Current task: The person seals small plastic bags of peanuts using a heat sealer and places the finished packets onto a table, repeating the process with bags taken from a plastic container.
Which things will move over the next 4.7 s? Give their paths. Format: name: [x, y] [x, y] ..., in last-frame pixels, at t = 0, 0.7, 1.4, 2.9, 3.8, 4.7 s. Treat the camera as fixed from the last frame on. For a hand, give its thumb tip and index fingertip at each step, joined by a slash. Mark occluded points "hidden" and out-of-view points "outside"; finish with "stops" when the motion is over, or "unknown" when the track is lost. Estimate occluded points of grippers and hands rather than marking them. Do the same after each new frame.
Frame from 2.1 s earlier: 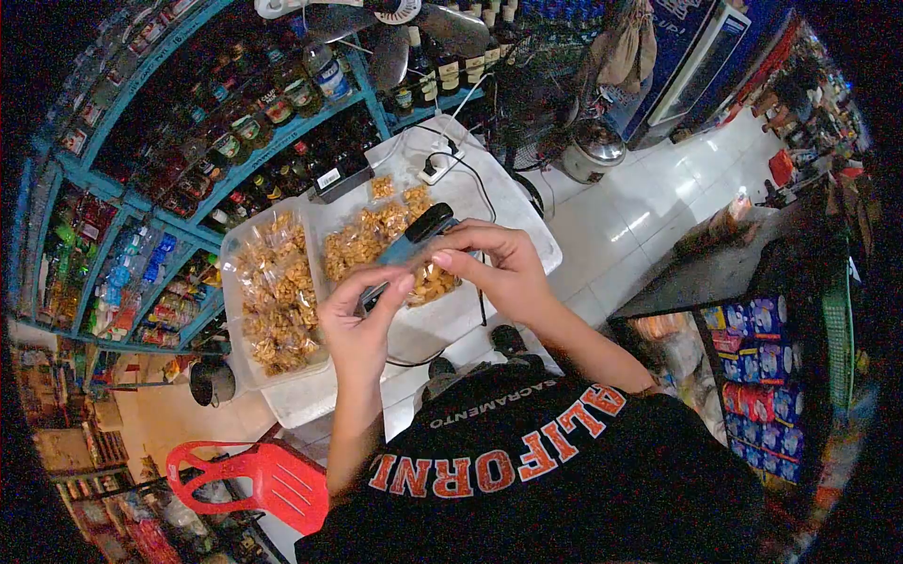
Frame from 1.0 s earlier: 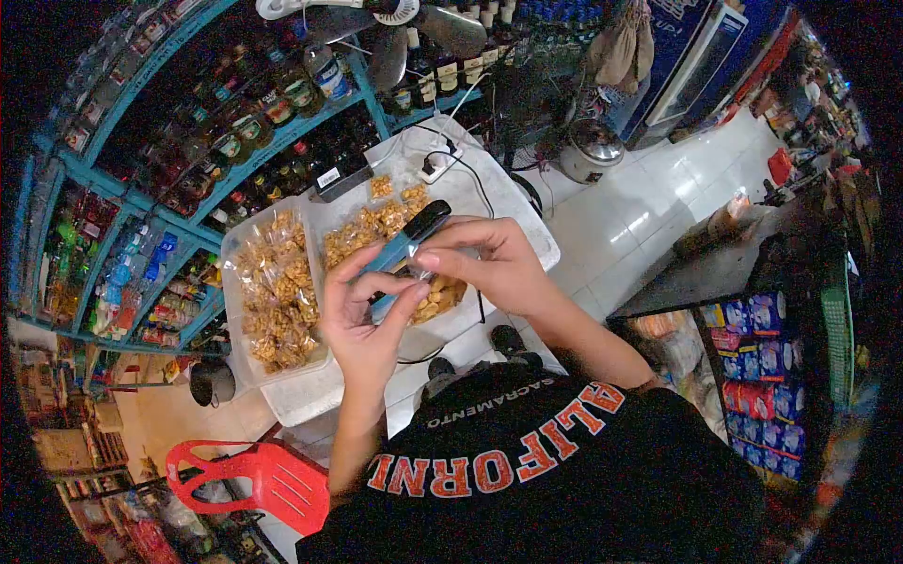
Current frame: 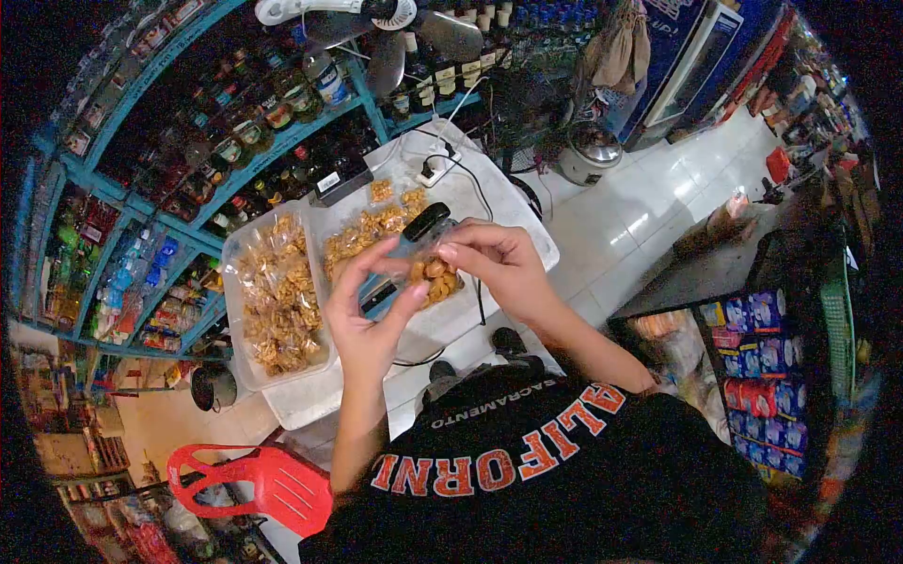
small clear bag of peanuts: [436, 275] [467, 272] [475, 288] [434, 269] stops
left hand: [414, 277]/[401, 256] [442, 273]/[434, 264] [448, 279]/[448, 270] [392, 247]/[399, 243] stops
right hand: [446, 252]/[435, 248] [472, 262]/[467, 248] [477, 279]/[475, 272] [441, 252]/[440, 254] [461, 208]/[466, 205] [423, 200]/[424, 197]

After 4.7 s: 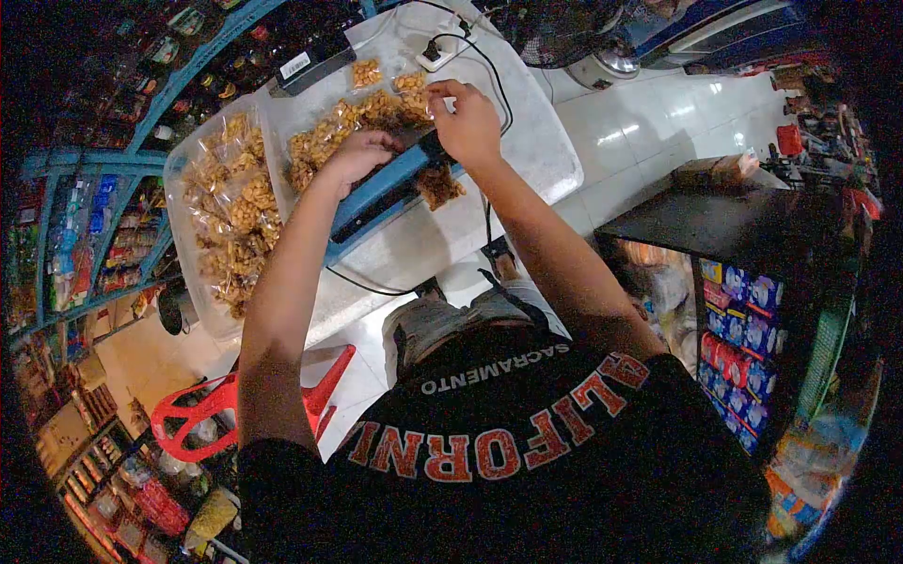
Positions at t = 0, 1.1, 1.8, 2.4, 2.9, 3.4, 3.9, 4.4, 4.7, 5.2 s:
blue heat sealer: [391, 189] [364, 202] [357, 209] [359, 207] [358, 208] [358, 209] [358, 209] [345, 217] stops
left hand: [392, 158]/[402, 149] [430, 123]/[415, 130] [429, 131]/[415, 131] [427, 126]/[414, 131] [427, 123]/[413, 129] [428, 125]/[411, 127] stops
right hand: [436, 95]/[437, 90] [440, 105]/[449, 107] [447, 107]/[438, 91] [444, 109]/[436, 98] [442, 108]/[435, 101] [442, 108]/[436, 104] [443, 108]/[440, 105] [441, 116]/[445, 123] [449, 110]/[452, 115] [451, 115]/[455, 120]

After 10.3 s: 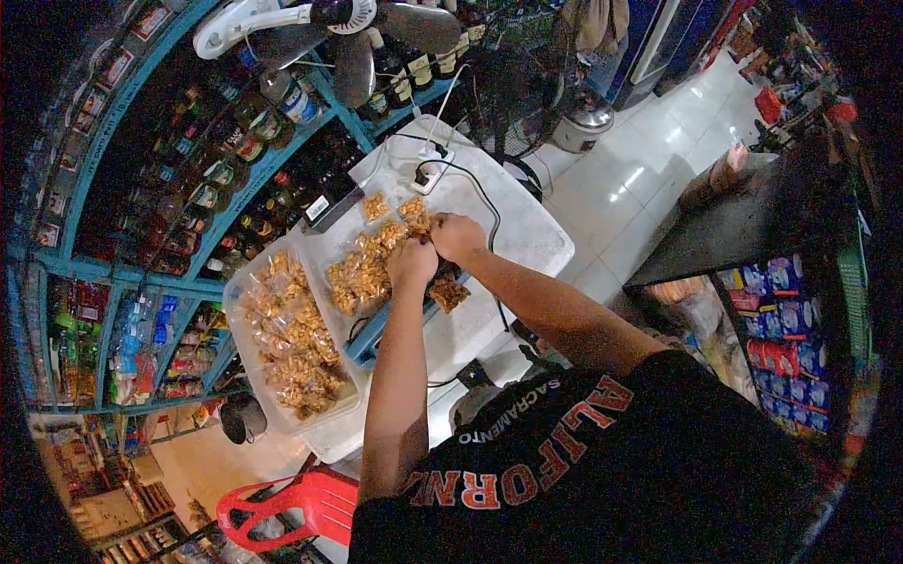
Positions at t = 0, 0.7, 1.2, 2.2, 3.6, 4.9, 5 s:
blue heat sealer: [377, 323] [378, 324] [377, 326] [382, 323] [380, 322] [415, 292] [415, 292]
left hand: [428, 242]/[417, 247] [429, 239]/[419, 247] [427, 241]/[418, 248] [426, 240]/[419, 251] [426, 244]/[418, 247] [400, 244]/[398, 237] [400, 264]/[400, 257]
right hand: [436, 221]/[442, 225] [436, 222]/[441, 226] [436, 222]/[436, 224] [438, 223]/[437, 226] [436, 222]/[434, 222] [454, 295]/[454, 294] [454, 295]/[453, 294]

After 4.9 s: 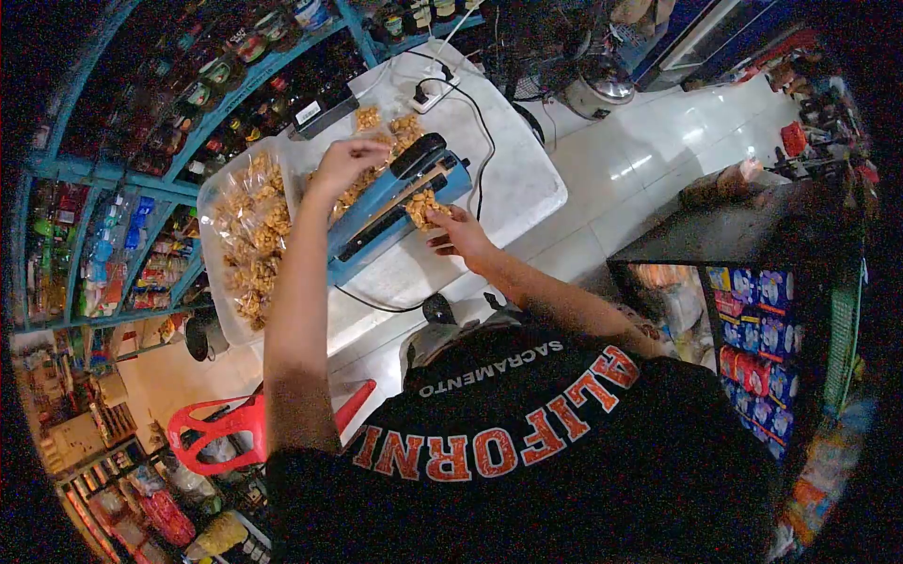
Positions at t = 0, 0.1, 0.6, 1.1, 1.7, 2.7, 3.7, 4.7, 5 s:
small clear bag of peanuts: [422, 207] [423, 208] [422, 208] [439, 195] [518, 211] [313, 200] [324, 206] [316, 215] [316, 215]
left hand: [383, 148]/[383, 141] [380, 170]/[382, 164] [379, 188]/[385, 185] [386, 172]/[386, 170] [457, 192]/[450, 166] [314, 154]/[306, 155] [304, 187]/[300, 187] [269, 294]/[267, 280] [274, 288]/[275, 272]
right hand: [431, 211]/[432, 213] [431, 212]/[431, 213] [430, 212]/[433, 213] [448, 209]/[450, 209] [531, 240]/[537, 212] [487, 233]/[483, 193] [472, 234]/[459, 206] [456, 247]/[449, 215] [445, 253]/[436, 220]

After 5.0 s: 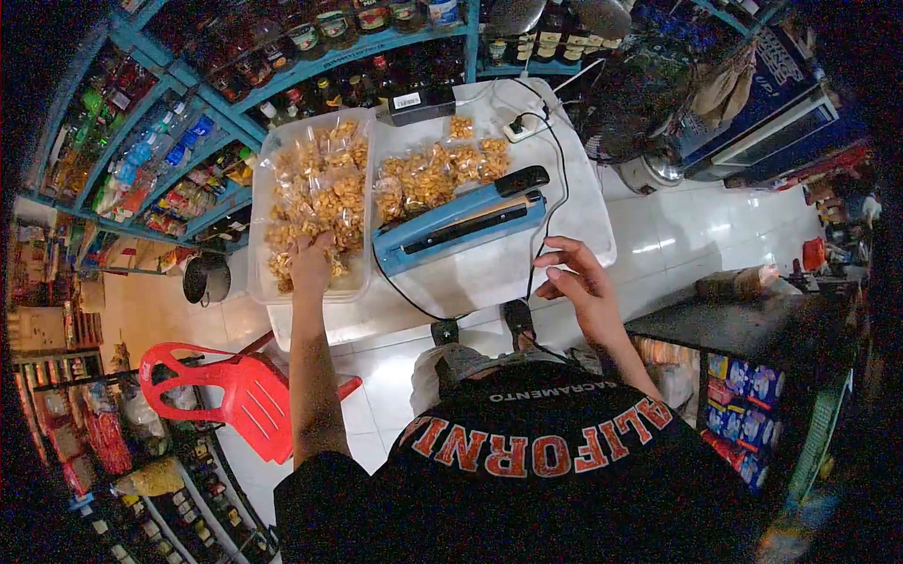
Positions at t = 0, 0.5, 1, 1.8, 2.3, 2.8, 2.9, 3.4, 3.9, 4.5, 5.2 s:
small clear bag of peanuts: hidden hidden [272, 287] [399, 280] [540, 274] [535, 282] [539, 277] [537, 286] [515, 275] [529, 275] [535, 276]
left hand: [323, 256]/[329, 240] [318, 255]/[307, 245] [301, 280]/[295, 279] [540, 273]/[531, 268] [532, 273]/[528, 261] [525, 274]/[521, 268] [524, 273]/[520, 263] [536, 271]/[533, 260] [507, 266]/[502, 260] [520, 268]/[517, 263] [416, 238]/[427, 245]
right hand: [551, 274]/[547, 243] [542, 282]/[539, 252] [522, 281]/[515, 254] [544, 276]/[544, 261] [556, 259]/[541, 257] [552, 268]/[543, 258] [555, 266]/[545, 258] [550, 269]/[540, 267] [613, 233]/[603, 228] [557, 275]/[553, 251] [555, 260]/[541, 260]

